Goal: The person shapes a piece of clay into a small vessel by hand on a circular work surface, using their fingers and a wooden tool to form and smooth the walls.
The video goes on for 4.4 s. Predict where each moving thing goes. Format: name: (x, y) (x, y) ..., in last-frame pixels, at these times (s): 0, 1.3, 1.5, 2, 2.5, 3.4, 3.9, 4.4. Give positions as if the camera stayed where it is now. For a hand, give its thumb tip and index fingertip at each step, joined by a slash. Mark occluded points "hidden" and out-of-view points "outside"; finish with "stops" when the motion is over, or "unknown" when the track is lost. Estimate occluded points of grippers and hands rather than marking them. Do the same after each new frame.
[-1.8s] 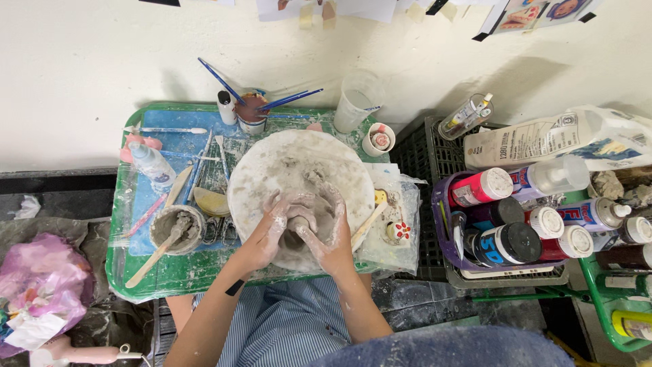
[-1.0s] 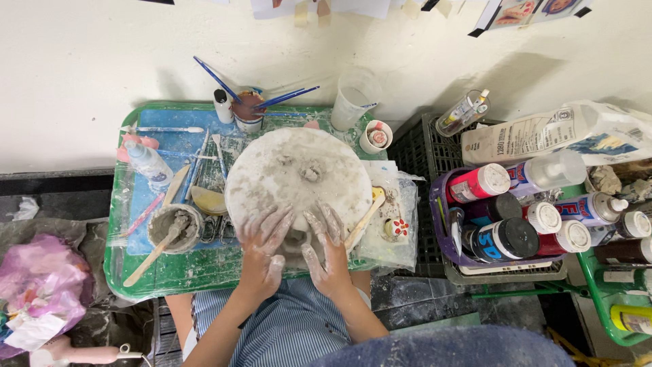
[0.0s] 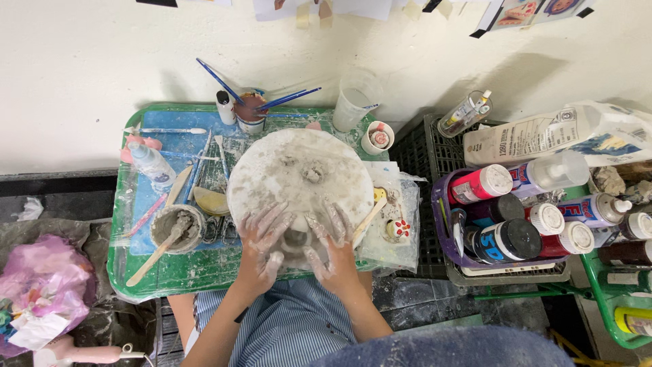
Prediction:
left hand: (283, 250)/(287, 217) (285, 246)/(291, 221) (287, 241)/(291, 219) (279, 242)/(291, 215) (274, 251)/(289, 219) (261, 251)/(283, 216) (268, 247)/(288, 217) (271, 249)/(284, 216)
right hand: (307, 247)/(312, 214) (308, 238)/(314, 227) (310, 236)/(311, 221) (298, 240)/(312, 206) (290, 234)/(297, 206) (295, 240)/(303, 217) (308, 231)/(313, 209) (319, 205)/(317, 192)

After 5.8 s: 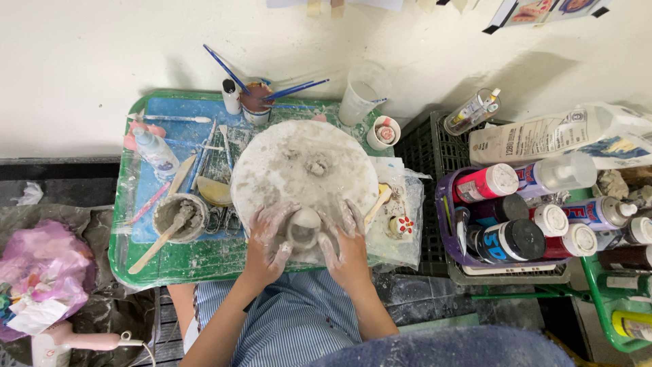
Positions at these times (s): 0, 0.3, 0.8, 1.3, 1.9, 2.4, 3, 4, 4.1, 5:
small grey clay vessel: (303, 227) (303, 227) (304, 226) (294, 223) (270, 204) (267, 188) (262, 180) (265, 181) (265, 181) (259, 181)
flat wooden modeling tool: (376, 208) (376, 208) (376, 208) (355, 240) (348, 218) (329, 202) (338, 199) (327, 234) stops
left hand: (292, 242)/(291, 208) (302, 242)/(296, 207) (309, 233)/(299, 203) (309, 242)/(285, 186) (291, 225)/(254, 168) (284, 218)/(241, 164) (279, 196)/(252, 146) (265, 196)/(262, 171) (266, 199)/(265, 176) (264, 208)/(266, 178)
right hand: (320, 235)/(321, 211) (315, 242)/(321, 210) (345, 234)/(348, 206) (371, 237)/(365, 219) (363, 233)/(356, 215) (343, 217)/(343, 201) (338, 203)/(340, 185) (286, 190)/(289, 162) (277, 194)/(280, 168) (264, 169)/(266, 163)

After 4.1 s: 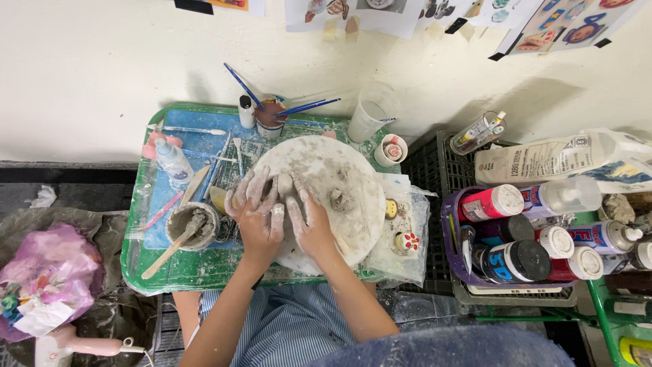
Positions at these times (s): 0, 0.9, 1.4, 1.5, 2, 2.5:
left hand: (279, 207)/(279, 185) (277, 216)/(279, 187) (271, 215)/(277, 186) (271, 215)/(277, 187) (274, 218)/(280, 190) (290, 199)/(278, 170)
right hand: (289, 202)/(294, 179) (278, 179)/(280, 173) (289, 193)/(284, 172) (289, 193)/(286, 179) (286, 190)/(283, 171) (303, 208)/(302, 186)

